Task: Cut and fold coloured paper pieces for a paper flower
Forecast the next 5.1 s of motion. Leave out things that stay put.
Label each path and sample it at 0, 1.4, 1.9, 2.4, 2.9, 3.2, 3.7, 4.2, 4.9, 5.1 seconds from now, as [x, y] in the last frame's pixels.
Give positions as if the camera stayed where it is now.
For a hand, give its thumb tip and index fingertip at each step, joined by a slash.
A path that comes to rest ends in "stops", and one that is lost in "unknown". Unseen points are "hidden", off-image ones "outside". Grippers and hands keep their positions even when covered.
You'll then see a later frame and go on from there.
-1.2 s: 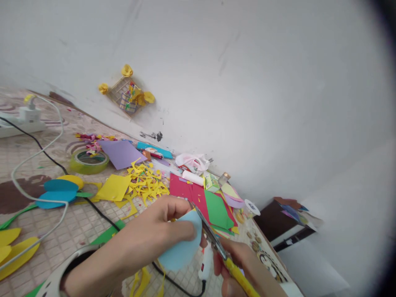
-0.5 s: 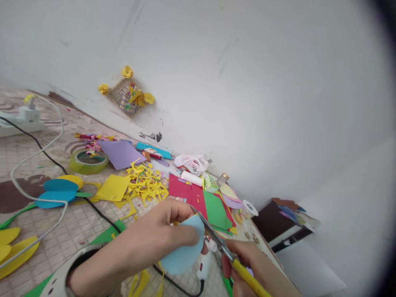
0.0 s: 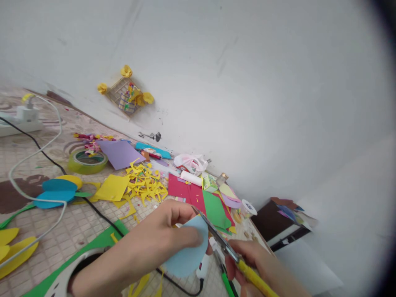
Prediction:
scissors with yellow and red handles: [238, 262] [243, 265] [251, 262] [256, 264] [256, 263] [256, 263] [256, 263] [261, 234] [231, 235] [208, 241]
light blue paper petal template: [188, 252] [187, 258] [186, 265] [186, 268] [185, 268] [185, 268] [186, 268] [193, 269] [208, 245] [183, 252]
left hand: [207, 239]/[208, 249] [207, 248]/[209, 260] [202, 256]/[220, 259] [200, 260]/[213, 267] [201, 260]/[212, 269] [201, 261]/[211, 271] [199, 257]/[213, 266] [204, 254]/[209, 263] [169, 243]/[160, 257] [130, 252]/[126, 260]
right hand: [242, 293]/[229, 280] outside/[230, 280] outside/[242, 278] outside/[252, 277] outside/[250, 280] outside/[250, 280] outside/[252, 280] [245, 252]/[248, 253] [210, 231]/[216, 233] [188, 237]/[194, 239]

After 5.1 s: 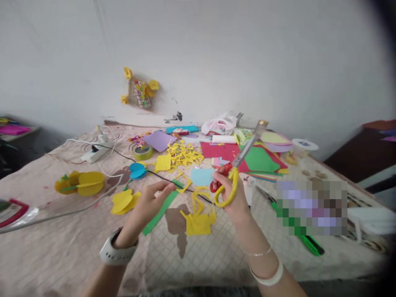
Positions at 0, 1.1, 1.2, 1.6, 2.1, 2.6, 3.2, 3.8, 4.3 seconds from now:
scissors with yellow and red handles: [231, 173] [170, 200] [168, 202] [173, 201] [190, 208] [188, 203] stops
light blue paper petal template: [202, 177] [149, 216] [149, 217] [147, 216] [173, 219] [161, 216] stops
yellow paper petal: hidden [140, 216] [140, 218] [139, 217] [115, 215] [97, 198] [100, 194] [105, 200] [113, 201]
left hand: [176, 186]/[178, 192] [142, 218]/[140, 231] [143, 219]/[141, 234] [145, 220]/[143, 234] [113, 221]/[116, 229] [96, 200]/[97, 201] [98, 199]/[98, 187] [105, 195]/[105, 187] [111, 199]/[118, 191]
right hand: [212, 173]/[220, 175] [158, 208]/[166, 204] [155, 214]/[165, 208] [156, 209]/[166, 208] [183, 213]/[188, 207] [154, 192]/[156, 192] [133, 199]/[130, 196] [122, 191]/[128, 186] [129, 194]/[130, 186]

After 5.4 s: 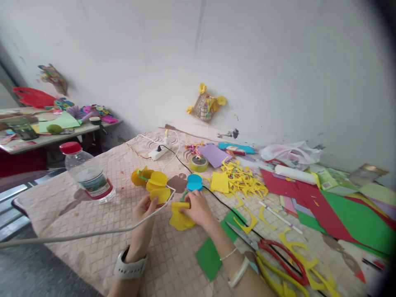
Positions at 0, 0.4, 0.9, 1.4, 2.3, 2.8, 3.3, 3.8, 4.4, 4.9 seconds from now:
yellow paper petal: [160, 196] [176, 203] [177, 206] [174, 201] [161, 195] [165, 196] [175, 207] [177, 200] [168, 197] [180, 208]
yellow paper petal: hidden [190, 218] [191, 217] [194, 209] hidden hidden hidden hidden hidden hidden
yellow paper petal: [180, 222] [180, 222] [180, 222] [180, 222] [180, 222] [180, 222] [180, 222] [180, 222] [178, 220] [193, 195]
left hand: [159, 194]/[160, 193] [176, 202]/[177, 199] [181, 205]/[182, 203] [176, 201]/[177, 199] [166, 196]/[166, 191] [168, 197]/[168, 193] [178, 206]/[177, 205] [180, 207]/[182, 203] [171, 200]/[171, 196] [177, 209]/[180, 205]
right hand: [181, 211]/[184, 204] [182, 199]/[188, 203] [182, 206]/[186, 208] [191, 211]/[196, 205] [181, 211]/[182, 206] [179, 214]/[180, 210] [191, 199]/[191, 199] [179, 211]/[173, 207] [181, 227]/[185, 221] [195, 199]/[190, 201]

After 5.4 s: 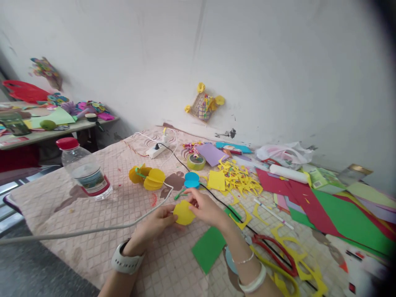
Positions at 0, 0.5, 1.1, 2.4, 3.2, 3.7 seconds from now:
yellow paper petal: [184, 213] [181, 206] [176, 203] [161, 211] stops
left hand: [182, 217]/[188, 214] [180, 210]/[185, 206] [175, 199]/[182, 202] [197, 228]/[198, 229] [223, 201]/[220, 210] [236, 215]/[229, 221]
right hand: [192, 208]/[182, 196] [186, 203]/[182, 198] [181, 197]/[176, 203] [304, 263]/[298, 266] [253, 227]/[251, 226] [344, 233]/[340, 235]

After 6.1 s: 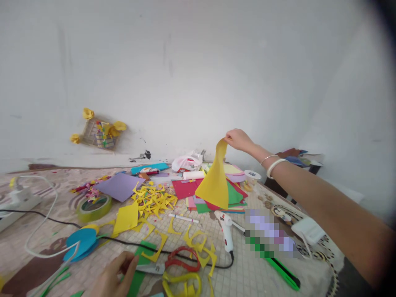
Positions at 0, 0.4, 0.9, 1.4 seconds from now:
large yellow paper sheet: [214, 181] [202, 157] [206, 191] [209, 192]
left hand: [140, 258]/[137, 269] [139, 259]/[135, 272] [139, 258]/[135, 274] [154, 286]/[150, 276]
right hand: [224, 140]/[224, 136] [227, 124]/[227, 127] [229, 199]/[226, 194] [225, 182]/[225, 178]

